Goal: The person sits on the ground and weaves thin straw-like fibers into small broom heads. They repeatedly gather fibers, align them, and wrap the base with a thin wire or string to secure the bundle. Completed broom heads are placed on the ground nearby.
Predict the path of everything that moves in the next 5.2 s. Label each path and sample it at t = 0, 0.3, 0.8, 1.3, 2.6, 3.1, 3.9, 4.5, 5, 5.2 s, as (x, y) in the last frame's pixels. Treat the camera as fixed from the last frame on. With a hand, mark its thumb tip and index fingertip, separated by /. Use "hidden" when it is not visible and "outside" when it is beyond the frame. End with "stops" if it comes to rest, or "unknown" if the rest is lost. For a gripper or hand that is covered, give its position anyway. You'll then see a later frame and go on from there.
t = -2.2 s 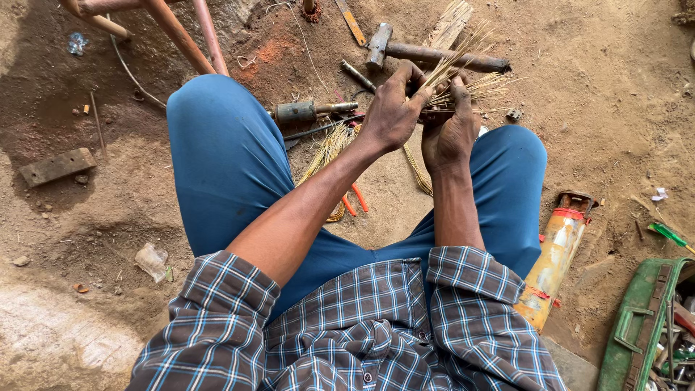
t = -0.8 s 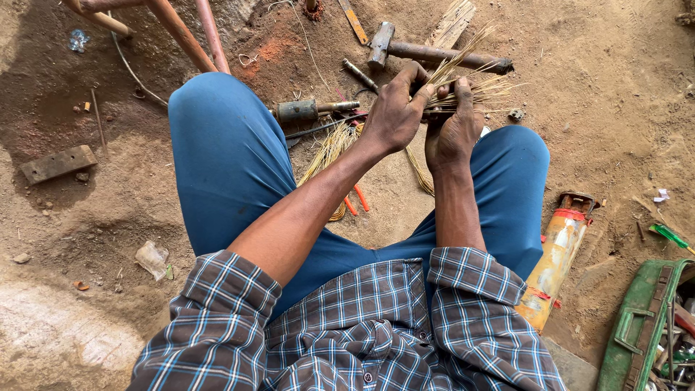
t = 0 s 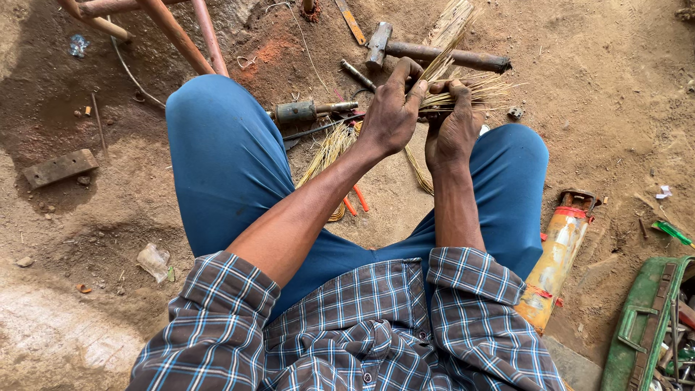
right hand: (459, 83)/(453, 85) (462, 86)/(453, 90) (459, 87)/(459, 77) (456, 80)/(453, 77) (454, 80)/(451, 72) (455, 79)/(452, 71) (453, 82)/(456, 74) (459, 77)/(455, 70) (460, 83)/(453, 76) (461, 81)/(463, 75)

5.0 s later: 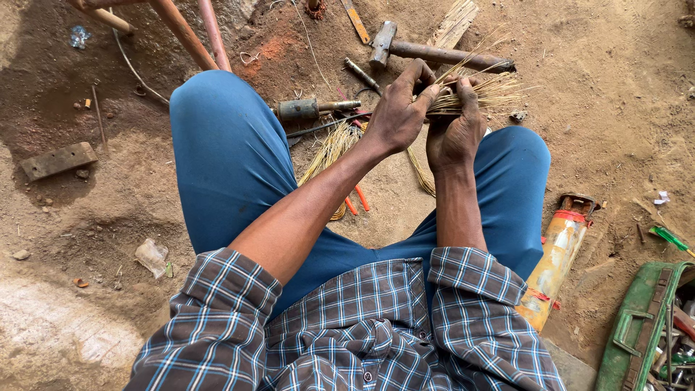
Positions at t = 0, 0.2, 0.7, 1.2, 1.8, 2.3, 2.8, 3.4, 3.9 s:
bundle of thin golden strands: (447, 98) (448, 98) (450, 100) (447, 98) (449, 99) (450, 99) (451, 104) (452, 104) (402, 64)
left hand: (435, 85)/(429, 90) (435, 85)/(430, 90) (438, 86)/(434, 92) (433, 83)/(431, 86) (435, 87)/(432, 91) (436, 87)/(433, 92) (438, 92)/(433, 94) (440, 93)/(433, 99) (401, 19)/(404, 43)

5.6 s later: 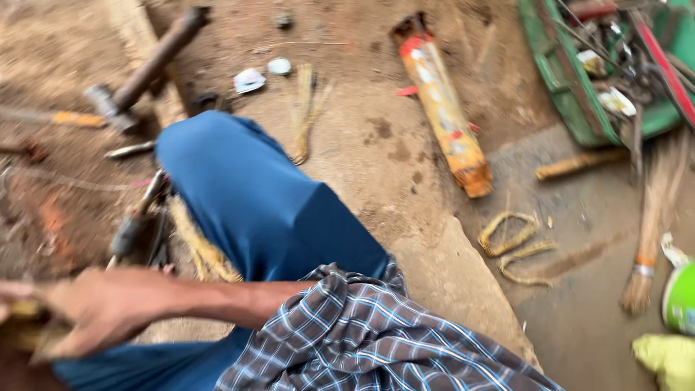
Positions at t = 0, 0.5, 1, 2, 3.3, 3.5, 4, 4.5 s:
bundle of thin golden strands: (26, 315) (113, 291) (434, 183) hidden hidden hidden hidden hidden
bundle of thin golden strands: (305, 114) (305, 114) (305, 114) (305, 114) outside outside outside (13, 158)
right hand: (43, 357)/(19, 294) (163, 310)/(160, 290) (432, 222)/(445, 218) (299, 176)/(299, 159) (58, 272)/(49, 255) (96, 254)/(104, 243) (13, 182)/(4, 164) (40, 156)/(43, 154)

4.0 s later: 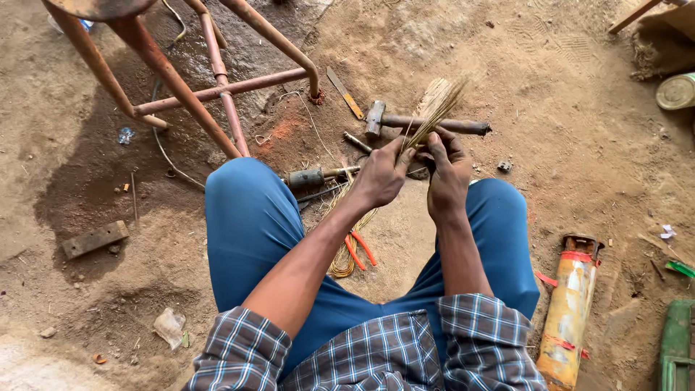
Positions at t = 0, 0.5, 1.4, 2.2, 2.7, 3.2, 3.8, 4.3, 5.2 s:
bundle of thin golden strands: (426, 124) (420, 125) (411, 122) (408, 124) (414, 131) (410, 126) (416, 130) stops
left hand: (412, 145)/(414, 150) (409, 145)/(411, 142) (406, 142)/(404, 142) (406, 139)/(405, 138) (409, 145)/(407, 145) stops

